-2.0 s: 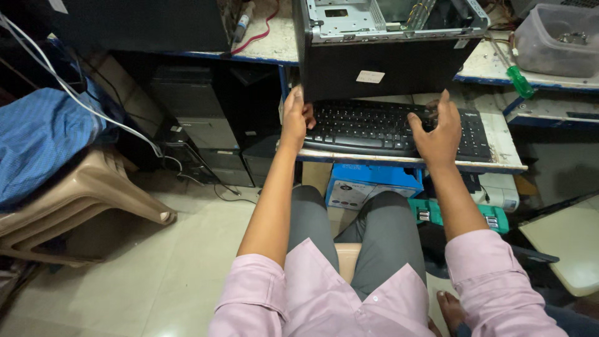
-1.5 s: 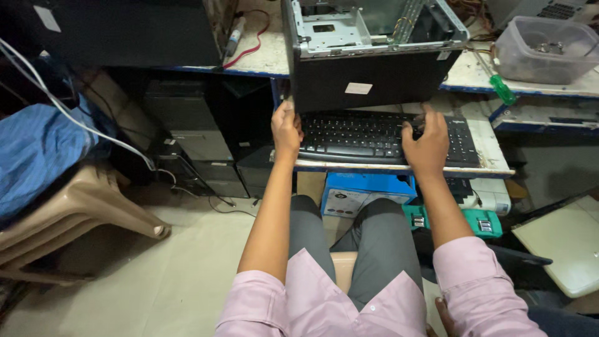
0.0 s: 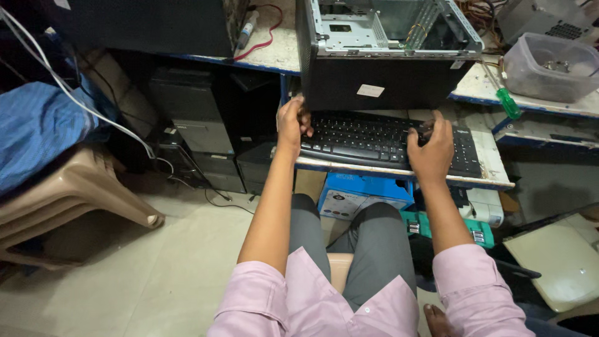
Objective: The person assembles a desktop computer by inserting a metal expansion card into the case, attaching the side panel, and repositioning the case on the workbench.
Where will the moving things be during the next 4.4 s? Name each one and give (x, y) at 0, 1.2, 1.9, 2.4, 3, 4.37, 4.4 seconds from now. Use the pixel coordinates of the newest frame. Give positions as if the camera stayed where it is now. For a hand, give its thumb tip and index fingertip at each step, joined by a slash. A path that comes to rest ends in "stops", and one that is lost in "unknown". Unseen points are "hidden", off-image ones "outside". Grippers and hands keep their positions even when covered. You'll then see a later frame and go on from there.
open black computer case: (386, 49) (391, 58) (388, 67) (390, 67) (392, 73) (363, 41) (370, 37)
black ribbed front panel: (305, 49) (325, 62) (329, 70) (328, 69) (333, 75) (311, 49) (315, 50)
left hand: (300, 97)/(304, 109) (332, 116)/(332, 124) (333, 115)/(329, 124) (332, 116)/(330, 124) (337, 118)/(334, 130) (322, 122)/(325, 120) (321, 121)/(325, 121)
right hand: (412, 132)/(434, 111) (405, 132)/(440, 101) (405, 134)/(436, 103) (404, 133)/(435, 103) (401, 136)/(430, 105) (420, 140)/(422, 137) (421, 139)/(423, 137)

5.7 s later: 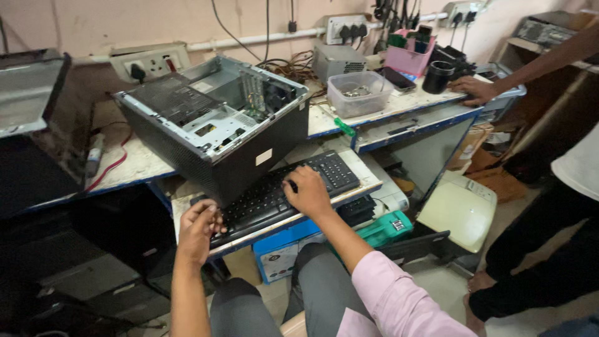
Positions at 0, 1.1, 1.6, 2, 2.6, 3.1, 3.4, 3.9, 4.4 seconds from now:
open black computer case: (217, 126) (216, 155) (215, 159) (215, 161) (220, 156) (213, 153) (213, 153) (213, 153) (206, 141)
black ribbed front panel: (170, 152) (161, 182) (162, 187) (162, 189) (173, 185) (165, 182) (165, 182) (165, 182) (159, 173)
right hand: (285, 184)/(288, 182) (278, 188)/(281, 187) (277, 189)/(280, 188) (277, 190)/(279, 189) (274, 190)/(277, 189) (274, 191)/(276, 189) (274, 189)/(277, 189) (244, 191)/(256, 162) (207, 175)/(221, 153)

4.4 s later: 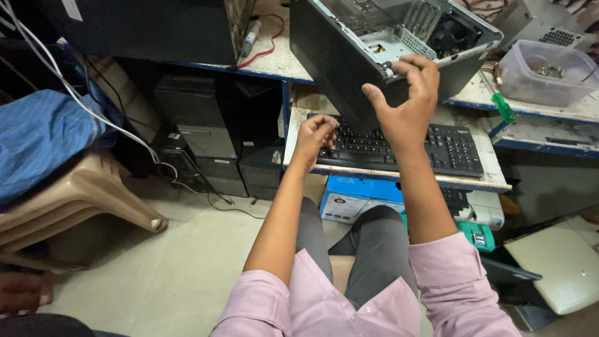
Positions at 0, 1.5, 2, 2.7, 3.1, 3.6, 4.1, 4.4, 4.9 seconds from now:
open black computer case: (391, 49) (399, 45) (398, 42) (396, 30) (410, 27) (397, 41) (402, 44) (406, 43) (413, 40)
black ribbed front panel: (337, 64) (331, 67) (324, 62) (314, 46) (330, 58) (337, 55) (337, 58) (338, 58) (329, 59)
left hand: (333, 122)/(336, 126) (331, 123)/(334, 126) (332, 124)/(335, 127) (333, 122)/(336, 127) (330, 120)/(333, 120) (328, 115)/(331, 113) (329, 117)/(331, 116) (318, 89)/(317, 89) (342, 31)/(355, 54)
right hand: (365, 88)/(391, 70) (329, 45)/(340, 22) (299, 25)/outside outside outside (373, 88)/(395, 71) (368, 92)/(393, 61) (365, 94)/(391, 64) (360, 102)/(390, 64)

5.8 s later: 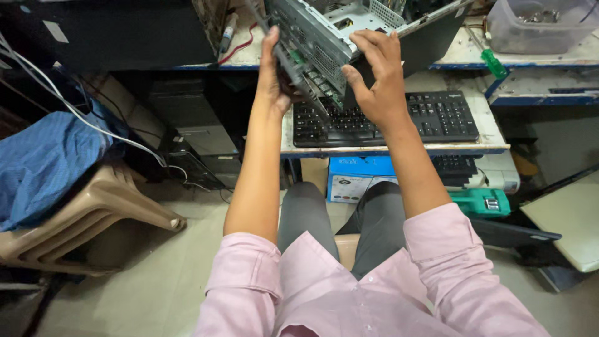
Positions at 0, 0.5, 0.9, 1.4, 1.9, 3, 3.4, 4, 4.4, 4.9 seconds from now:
open black computer case: (371, 26) (359, 41) (360, 30) stops
black ribbed front panel: (288, 64) (265, 81) (256, 119) (263, 137) (256, 146) (248, 140) (247, 144) (256, 151) (248, 146) (243, 110)
left hand: (271, 31)/(300, 32) (227, 81)/(277, 64) (193, 133)/(278, 84) (194, 155)/(282, 96) (179, 158)/(283, 89) (196, 167)/(298, 102) (177, 175)/(277, 86) (195, 159)/(277, 104) (196, 150)/(276, 93) (232, 164)/(250, 112)
right hand: (345, 70)/(351, 39) (348, 75)/(354, 40) (358, 137)/(351, 135) (339, 204)/(330, 190) (337, 222)/(324, 199) (342, 226)/(314, 200) (337, 211)/(319, 194) (327, 226)/(311, 206) (324, 231)/(313, 213) (367, 170)/(352, 157)

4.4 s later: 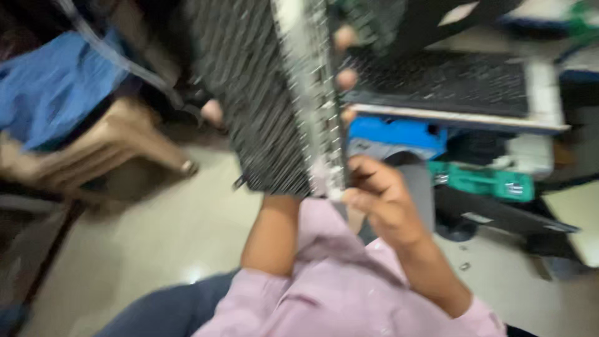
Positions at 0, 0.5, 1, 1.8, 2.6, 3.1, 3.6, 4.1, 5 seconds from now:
black ribbed front panel: (270, 92) (285, 43) (338, 105) (378, 174) (362, 138) (362, 137) (369, 128) (366, 127) (370, 130)
left hand: (212, 87)/(313, 26) (253, 109)/(279, 48) (327, 149)/(352, 154) (396, 123)/(395, 113) (361, 77)/(366, 77) (359, 74)/(365, 73) (361, 72)/(365, 72) (362, 69)/(366, 67) (360, 74)/(360, 72)
right hand: (345, 197)/(334, 177) (405, 137)/(388, 119) (477, 74)/(467, 62) (414, 108)/(416, 95) (433, 59)/(421, 71) (421, 61)/(421, 75) (418, 63)/(420, 78) (436, 53)/(431, 71) outside

